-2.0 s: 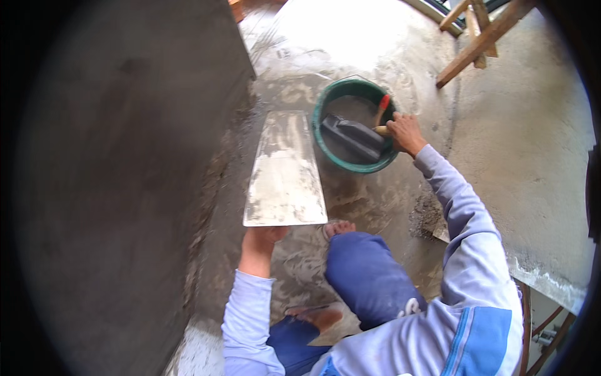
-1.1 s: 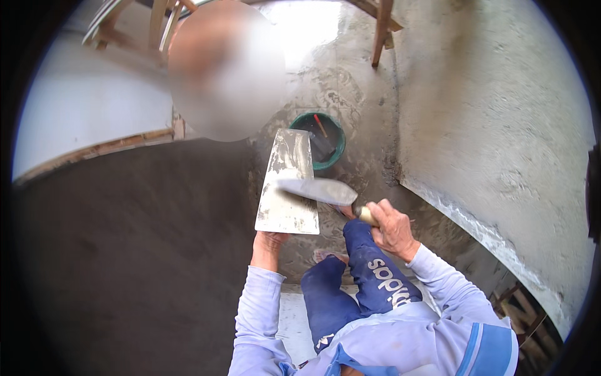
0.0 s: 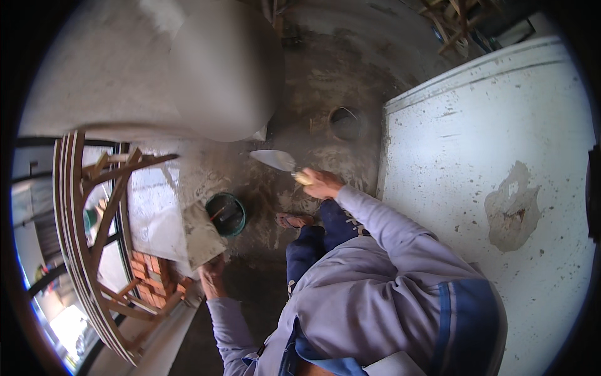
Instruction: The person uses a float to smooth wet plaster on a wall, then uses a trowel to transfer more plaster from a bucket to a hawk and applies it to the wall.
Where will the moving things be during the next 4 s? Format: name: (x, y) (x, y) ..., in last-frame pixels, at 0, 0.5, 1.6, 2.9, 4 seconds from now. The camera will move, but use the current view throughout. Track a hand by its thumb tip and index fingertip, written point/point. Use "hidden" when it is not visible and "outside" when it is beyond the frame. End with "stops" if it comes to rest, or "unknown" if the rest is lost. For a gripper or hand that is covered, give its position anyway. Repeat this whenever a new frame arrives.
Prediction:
rectangular plastering float: (201, 235) (298, 144) (299, 73) (314, 111) (345, 110)
pointed trowel with wooden handle: (284, 164) (353, 142) (359, 144) (352, 137) (357, 138)
left hand: (197, 245)/(201, 238) (290, 159)/(293, 153) (295, 74)/(300, 75) (312, 107)/(316, 112) (343, 114)/(349, 122)
right hand: (308, 189)/(305, 175) (363, 156)/(368, 152) (358, 147)/(358, 148) (343, 151)/(348, 150) (358, 161)/(365, 144)

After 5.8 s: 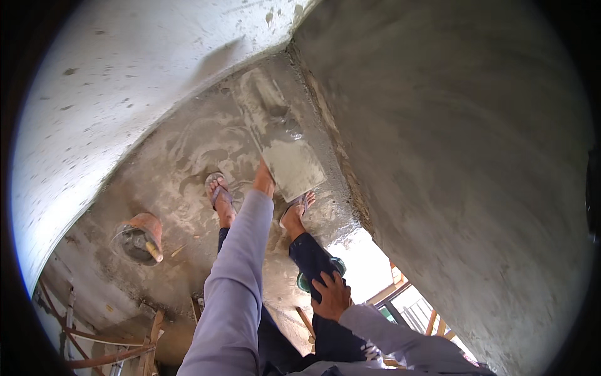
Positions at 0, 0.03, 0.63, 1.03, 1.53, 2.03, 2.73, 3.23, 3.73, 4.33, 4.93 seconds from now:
rectangular plastering float: (279, 133) (278, 133) (300, 125) (312, 116) (335, 107) (456, 95) (302, 92) (365, 71) (327, 149) (340, 140) (485, 165)
left hand: (273, 145)/(284, 144) (274, 142)/(285, 142) (291, 129)/(301, 128) (304, 115)/(313, 118) (327, 106)/(331, 118) (442, 116)/(434, 127) (296, 93)/(300, 99) (357, 73)/(353, 90) (320, 149)/(330, 152) (333, 141)/(337, 145) (462, 179)/(457, 182)
right hand: (314, 302)/(316, 282) (312, 308)/(314, 289) (339, 327)/(337, 310) (350, 287)/(346, 272) (346, 285)/(341, 270) (341, 290)/(333, 275) (356, 284)/(349, 271) (350, 287)/(343, 273) (347, 294)/(340, 280) (349, 296)/(342, 281) (343, 294)/(340, 280)

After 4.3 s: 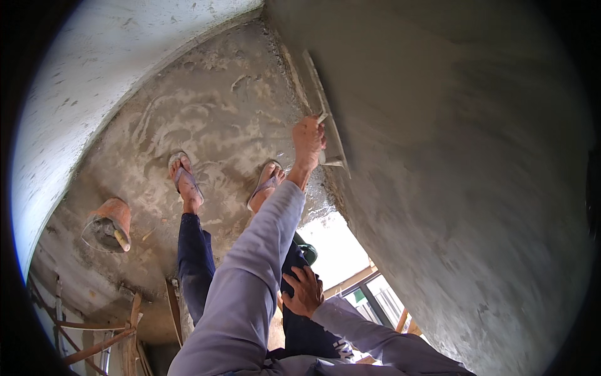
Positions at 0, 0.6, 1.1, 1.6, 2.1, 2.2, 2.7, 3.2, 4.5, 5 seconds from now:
rectangular plastering float: (328, 115) (498, 268) (306, 116) (358, 146) outside outside (274, 81) (298, 51) outside (280, 0)
left hand: (316, 115)/(323, 121) (450, 272)/(445, 262) (296, 118)/(304, 125) (336, 145)/(348, 155) outside outside (262, 80)/(272, 81) (287, 49)/(290, 58) outside/(275, 12) outside/(257, 11)
right hand: (285, 295)/(286, 276) (284, 288)/(289, 271) (289, 295)/(288, 276) (287, 292)/(287, 273) (284, 294)/(285, 275) (285, 293)/(284, 275) (287, 292)/(286, 274) (288, 294)/(287, 277) (300, 287)/(298, 268) (301, 284)/(298, 265)

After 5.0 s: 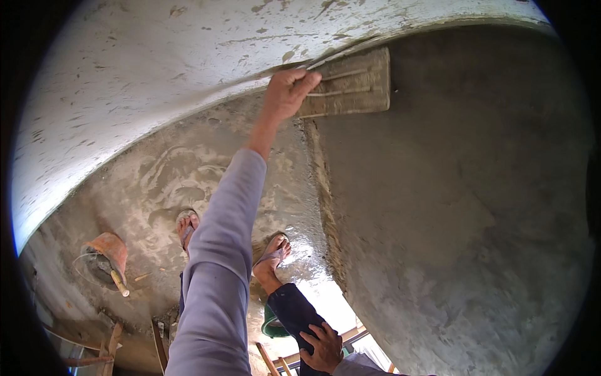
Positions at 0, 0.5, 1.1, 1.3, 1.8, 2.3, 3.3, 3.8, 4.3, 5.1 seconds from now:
rectangular plastering float: (334, 86) (372, 173) (336, 84) (361, 209) (313, 134) (330, 132) (495, 206) (225, 291) (203, 303) (128, 316)
left hand: (320, 75)/(308, 90) (354, 152)/(350, 148) (319, 84)/(321, 92) (337, 188)/(335, 190) (306, 128)/(311, 133) (327, 122)/(333, 128) (498, 231)/(476, 216) (189, 304)/(213, 289) (185, 330)/(197, 317) (134, 323)/(124, 317)
right hand: (303, 351)/(302, 334) (303, 352)/(302, 335) (304, 353)/(303, 336) (302, 353)/(301, 336) (301, 355)/(298, 339) (299, 355)/(297, 339) (288, 349)/(287, 332) (287, 358)/(287, 334) (308, 339)/(302, 322) (129, 279)/(131, 264)

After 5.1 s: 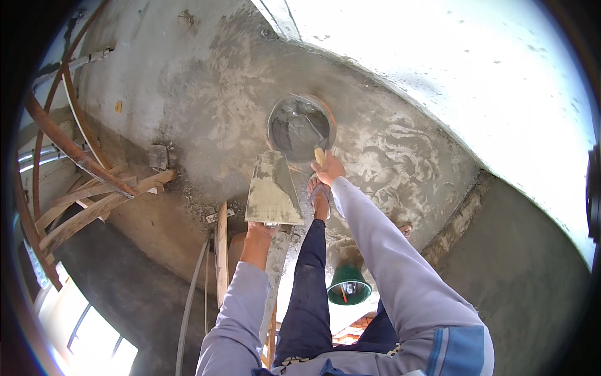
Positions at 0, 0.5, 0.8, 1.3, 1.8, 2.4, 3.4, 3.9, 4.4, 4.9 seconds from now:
rectangular plastering float: (273, 188) (284, 172) (283, 167) (279, 155) (267, 178) (256, 182) (286, 167) (279, 173) (283, 168) (426, 190)
pointed trowel with wooden handle: (316, 143) (316, 153) (316, 163) (322, 186) (323, 135) (320, 141) (309, 155) (321, 148) (310, 148) (301, 148)
left hand: (268, 198)/(268, 186) (272, 176)/(281, 168) (277, 167)/(285, 158) (267, 160)/(277, 153) (247, 182)/(261, 177) (242, 190)/(256, 186) (284, 173)/(294, 171) (276, 192)/(286, 190) (276, 180)/(284, 180) (410, 192)/(413, 195)
right hand: (314, 165)/(326, 157) (343, 195)/(347, 182) (353, 213)/(353, 191) (361, 229)/(363, 207) (336, 160)/(338, 162) (330, 153)/(322, 158) (338, 193)/(338, 173) (338, 181)/(338, 163) (303, 161)/(311, 154) (375, 303)/(373, 293)

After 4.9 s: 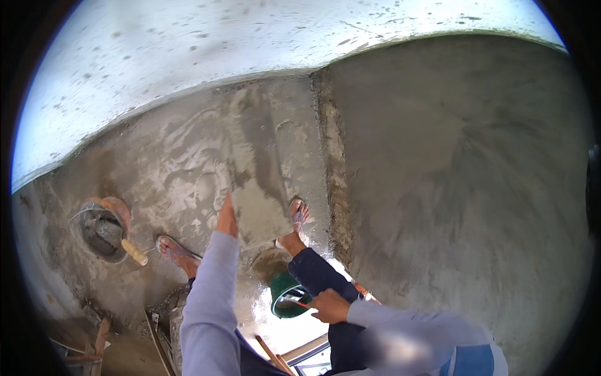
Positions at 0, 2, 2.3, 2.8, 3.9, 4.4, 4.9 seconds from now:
rectangular plastering float: (256, 164) (365, 103) (390, 100) (437, 99) (343, 108) (422, 118) (409, 79)
left hand: (234, 187)/(246, 183) (363, 96)/(360, 103) (385, 91)/(378, 111) (438, 93)/(425, 110) (338, 106)/(340, 114) (418, 116)/(410, 135) (404, 82)/(398, 88)
right hand: (313, 316)/(305, 305) (328, 291)/(320, 278) (339, 293)/(335, 277) (336, 290)/(333, 274) (345, 290)/(341, 274) (335, 294)/(331, 277) (331, 296)/(326, 279)

